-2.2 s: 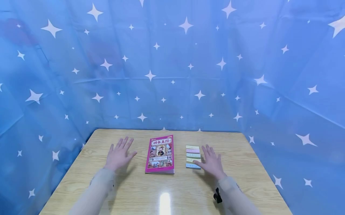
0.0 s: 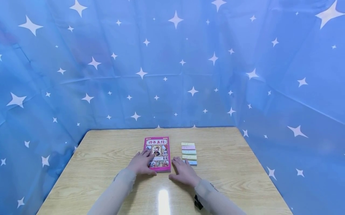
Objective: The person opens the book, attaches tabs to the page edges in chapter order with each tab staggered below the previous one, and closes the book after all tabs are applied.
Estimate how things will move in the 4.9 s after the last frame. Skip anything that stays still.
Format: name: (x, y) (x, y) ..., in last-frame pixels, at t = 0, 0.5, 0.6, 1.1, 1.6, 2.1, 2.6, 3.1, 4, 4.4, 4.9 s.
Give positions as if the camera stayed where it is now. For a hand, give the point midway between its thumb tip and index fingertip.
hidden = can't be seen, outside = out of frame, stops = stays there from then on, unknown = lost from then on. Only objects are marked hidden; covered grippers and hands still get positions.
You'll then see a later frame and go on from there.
pink illustrated book: (157, 154) (157, 154) (157, 154) (156, 153) (156, 153) (157, 153) (155, 153) (153, 153) (145, 153) stops
left hand: (160, 164) (160, 165) (160, 165) (159, 163) (162, 157) (165, 154) (155, 148) (154, 154) (147, 152) (146, 153) (144, 152)
right hand: (174, 169) (175, 169) (175, 169) (170, 171) (167, 172) stops

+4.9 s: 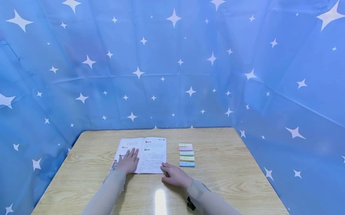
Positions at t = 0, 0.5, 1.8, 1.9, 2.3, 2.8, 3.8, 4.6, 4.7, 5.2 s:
pink illustrated book: (140, 155) (141, 155) (144, 158) stops
left hand: (141, 154) (134, 154) (136, 157) stops
right hand: (165, 174) (165, 175) (149, 154) (148, 155) (147, 155) (148, 149) (142, 165) (141, 180) (142, 181) (145, 183)

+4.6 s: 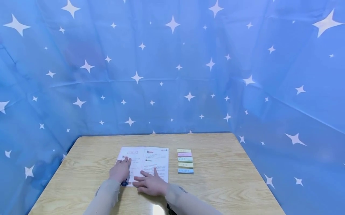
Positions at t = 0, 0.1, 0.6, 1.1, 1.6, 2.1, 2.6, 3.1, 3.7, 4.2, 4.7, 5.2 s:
left hand: (132, 165) (133, 164) (132, 165) (135, 161) (150, 156) (165, 155) (174, 154) (177, 153) (183, 152) (180, 154) stops
right hand: (138, 187) (139, 189) (142, 190) (151, 182) (162, 176) (175, 171) (178, 182) (173, 191) stops

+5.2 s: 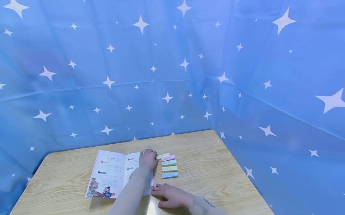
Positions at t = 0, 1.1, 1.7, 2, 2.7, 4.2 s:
yellow sticky tab pad: (162, 156) (157, 152) (150, 155) (147, 158) (148, 157) (149, 161)
left hand: (162, 158) (156, 155) (149, 157) (146, 160) (147, 159) (147, 162)
right hand: (158, 199) (156, 199) (163, 173) (165, 159) (160, 156) (160, 159)

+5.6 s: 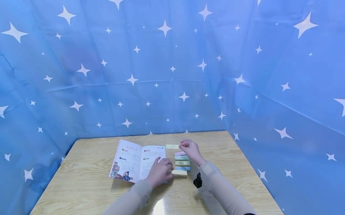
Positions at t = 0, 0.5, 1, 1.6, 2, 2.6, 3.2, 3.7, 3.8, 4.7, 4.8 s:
left hand: (177, 173) (178, 180) (176, 177) (164, 159) (165, 153) (166, 155) stops
right hand: (184, 147) (184, 147) (182, 148) (178, 148) (178, 150) (178, 150) (177, 151) (177, 151) (178, 151) (169, 171) (168, 173)

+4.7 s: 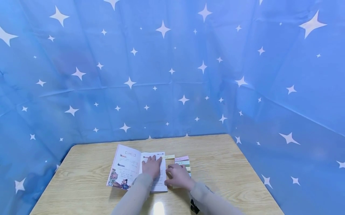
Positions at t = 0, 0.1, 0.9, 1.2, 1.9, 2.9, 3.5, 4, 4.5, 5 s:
single yellow sticky tab: (169, 157) (169, 157) (169, 157) (169, 157) (169, 157) (169, 158) (169, 157) (159, 141) (158, 141) (148, 143)
left hand: (165, 161) (165, 161) (166, 160) (166, 161) (168, 161) (162, 185) (162, 182) (161, 170) (158, 169) (152, 168)
right hand: (169, 178) (168, 180) (167, 184) (167, 184) (167, 184) (175, 179) (174, 179) (172, 179) (164, 183) (164, 185)

